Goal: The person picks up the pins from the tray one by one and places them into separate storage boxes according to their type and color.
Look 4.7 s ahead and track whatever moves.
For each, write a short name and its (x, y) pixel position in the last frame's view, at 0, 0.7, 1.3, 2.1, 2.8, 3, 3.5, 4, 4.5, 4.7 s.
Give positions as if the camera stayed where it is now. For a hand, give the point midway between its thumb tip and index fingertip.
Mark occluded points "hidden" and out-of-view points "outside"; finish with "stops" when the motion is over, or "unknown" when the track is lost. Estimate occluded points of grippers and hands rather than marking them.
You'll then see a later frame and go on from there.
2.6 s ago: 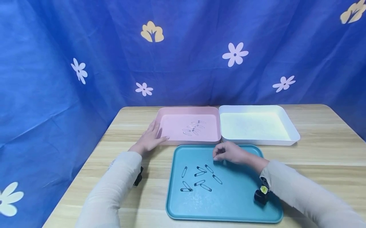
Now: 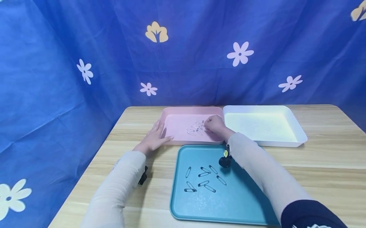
right hand: (196, 126) (210, 123) (237, 125) (273, 129) (282, 131) stops

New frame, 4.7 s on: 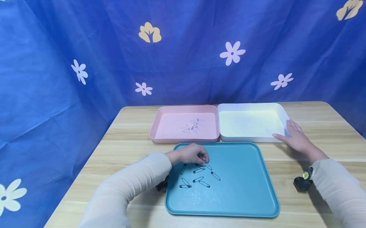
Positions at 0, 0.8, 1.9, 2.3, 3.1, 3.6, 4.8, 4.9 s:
black safety pin: (208, 167) (208, 165) (232, 127) (243, 124) (242, 130) stops
left hand: (197, 165) (196, 163) (220, 127) (231, 124) (231, 130) (230, 126) (211, 140) (208, 142)

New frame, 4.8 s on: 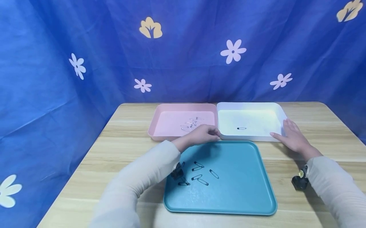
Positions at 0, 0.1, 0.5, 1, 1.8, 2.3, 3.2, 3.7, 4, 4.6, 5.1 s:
black safety pin: (199, 165) (199, 165) (199, 165) (199, 165) (200, 165) (200, 163) (223, 131) (231, 122) (238, 119) (239, 123) (240, 125)
left hand: (211, 138) (208, 140) (196, 149) (189, 160) (187, 166) (187, 163) (211, 132) (220, 123) (227, 120) (227, 123) (227, 124)

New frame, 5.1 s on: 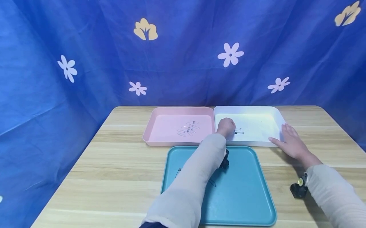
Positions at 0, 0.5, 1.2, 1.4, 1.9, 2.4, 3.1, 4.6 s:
left hand: (224, 128) (225, 126) (221, 130) (217, 132) (206, 140) (192, 150) (184, 166) (182, 178)

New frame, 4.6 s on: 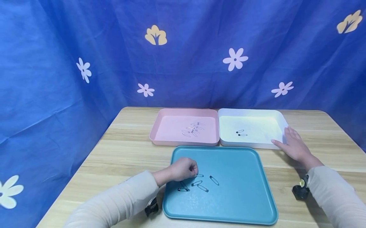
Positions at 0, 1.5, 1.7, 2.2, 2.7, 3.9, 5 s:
black safety pin: (198, 175) (234, 126) (238, 124) (242, 124) (239, 128) stops
left hand: (187, 175) (222, 127) (226, 125) (230, 124) (227, 128) (222, 126) (209, 157)

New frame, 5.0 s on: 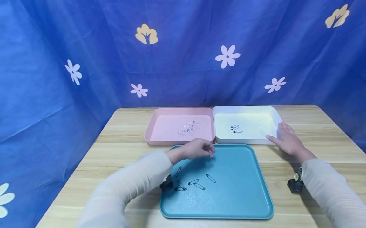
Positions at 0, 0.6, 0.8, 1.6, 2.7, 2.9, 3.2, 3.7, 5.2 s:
black safety pin: (211, 178) (211, 178) (211, 178) (212, 176) (228, 132) (230, 128) (234, 124) stops
left hand: (204, 155) (201, 173) (201, 176) (199, 173) (216, 129) (219, 126) (223, 123) stops

